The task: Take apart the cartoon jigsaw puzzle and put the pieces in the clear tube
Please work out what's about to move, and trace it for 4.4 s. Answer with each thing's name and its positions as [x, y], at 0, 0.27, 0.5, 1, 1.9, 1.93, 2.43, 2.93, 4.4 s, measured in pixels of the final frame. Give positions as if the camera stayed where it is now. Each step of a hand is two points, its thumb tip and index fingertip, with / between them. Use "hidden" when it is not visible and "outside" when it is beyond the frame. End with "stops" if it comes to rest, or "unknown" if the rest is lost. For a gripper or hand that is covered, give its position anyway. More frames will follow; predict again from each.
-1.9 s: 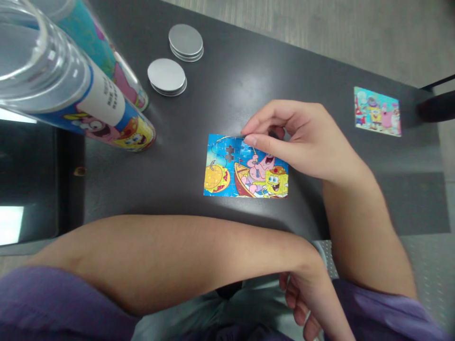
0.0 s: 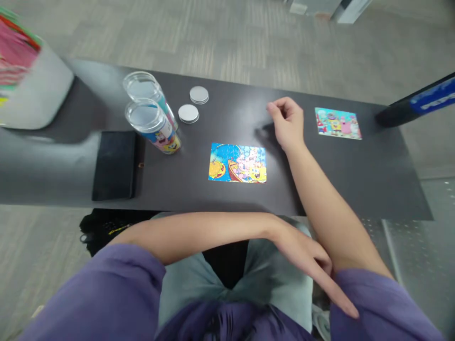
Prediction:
blue SpongeBob boat jigsaw puzzle: [237, 163] [237, 163] [237, 163] [237, 163] [236, 161] [236, 161] [249, 163] [310, 168] [353, 170]
right hand: [260, 101]/[271, 113] [269, 98]/[279, 116] [279, 145]/[282, 153] [283, 166]/[293, 157] [229, 180]/[237, 160] [222, 180]/[229, 159] [218, 179]/[224, 160] [277, 178]/[283, 161] unknown

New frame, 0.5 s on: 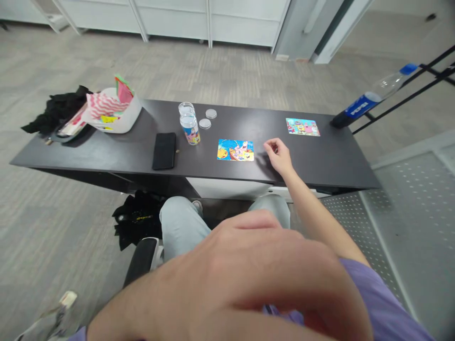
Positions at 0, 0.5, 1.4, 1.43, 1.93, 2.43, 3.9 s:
blue SpongeBob boat jigsaw puzzle: [236, 151] [236, 151] [234, 149] [234, 149] [242, 150] [282, 153] [311, 153]
right hand: [260, 139]/[264, 145] [266, 155]/[273, 149] [230, 161]/[234, 149] [226, 162]/[230, 149] [223, 162]/[226, 150] [262, 161]/[266, 151] unknown

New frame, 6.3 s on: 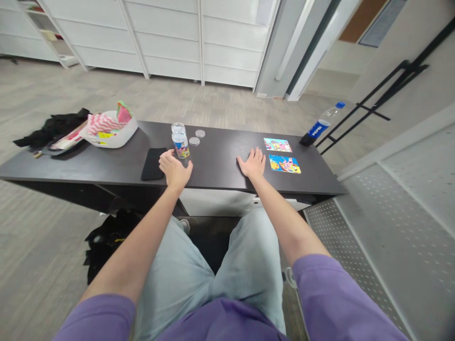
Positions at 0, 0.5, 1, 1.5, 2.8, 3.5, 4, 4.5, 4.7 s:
turquoise and pink cartoon jigsaw puzzle: [277, 145] [277, 145] [276, 146] [260, 146] [229, 160] stops
left hand: [191, 158]/[178, 150] [190, 164]/[177, 151] [193, 162]/[181, 150] [192, 163]/[179, 150] [222, 166]/[213, 158] [221, 165]/[215, 159] [222, 166]/[216, 162] [220, 162]/[215, 160] [222, 157]/[217, 156]
right hand: [239, 157]/[245, 152] [247, 150]/[255, 146] [247, 145]/[264, 143] [240, 156]/[247, 149] [236, 166]/[239, 158] stops

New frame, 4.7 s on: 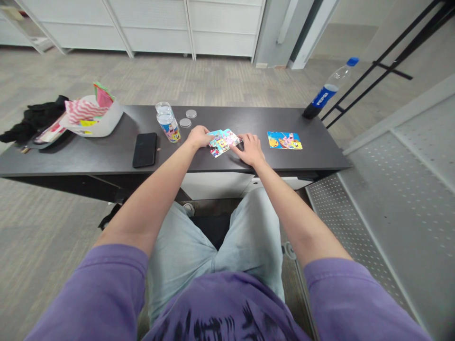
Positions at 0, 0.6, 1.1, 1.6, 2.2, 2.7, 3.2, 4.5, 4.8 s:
left hand: [216, 138]/[211, 138] [218, 123]/[219, 121] [220, 135]/[220, 133] [226, 145]/[222, 136] [231, 136]/[223, 129] [234, 144]/[226, 134] unknown

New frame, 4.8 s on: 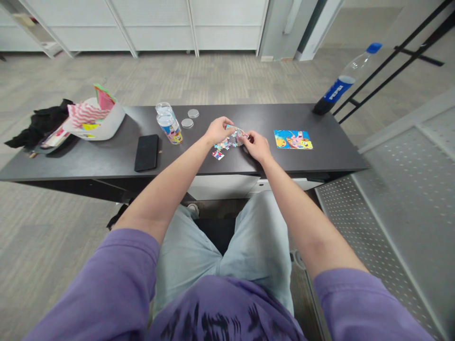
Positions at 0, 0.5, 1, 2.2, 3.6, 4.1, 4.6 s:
turquoise and pink cartoon jigsaw puzzle: [230, 139] [230, 140] [227, 141] [231, 140] [230, 140] [221, 141] [220, 141]
clear tube with turquoise label: [164, 110] [164, 110] [164, 111] hidden [203, 140] [198, 135] hidden
left hand: [234, 132]/[233, 128] [222, 119]/[219, 102] [171, 110]/[163, 110] unknown
right hand: [239, 136]/[242, 142] [239, 136]/[242, 137] [239, 137]/[241, 137] [241, 133]/[242, 133] [220, 147]/[230, 129] [217, 144]/[217, 136] [219, 140]/[222, 140]

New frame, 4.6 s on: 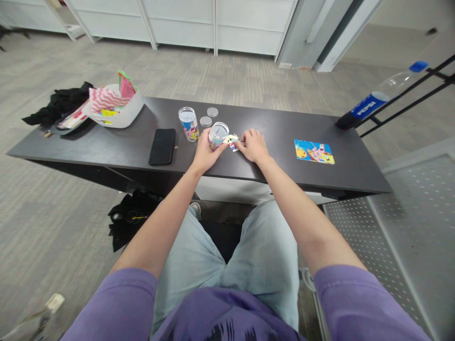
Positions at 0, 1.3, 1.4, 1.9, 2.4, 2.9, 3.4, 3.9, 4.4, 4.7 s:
turquoise and pink cartoon jigsaw puzzle: [235, 143] [262, 131] [258, 130] [244, 124] [235, 128] [234, 144] stops
clear tube with turquoise label: hidden [223, 139] [224, 139] [224, 138] [223, 136] [222, 136] [216, 133] stops
right hand: [235, 143]/[238, 143] [278, 96]/[269, 122] [279, 98]/[267, 119] [268, 92]/[253, 115] [264, 92]/[246, 113] [262, 94]/[243, 111] [271, 86]/[255, 107] [238, 152]/[248, 147] [236, 178]/[235, 159] [239, 177]/[234, 163]

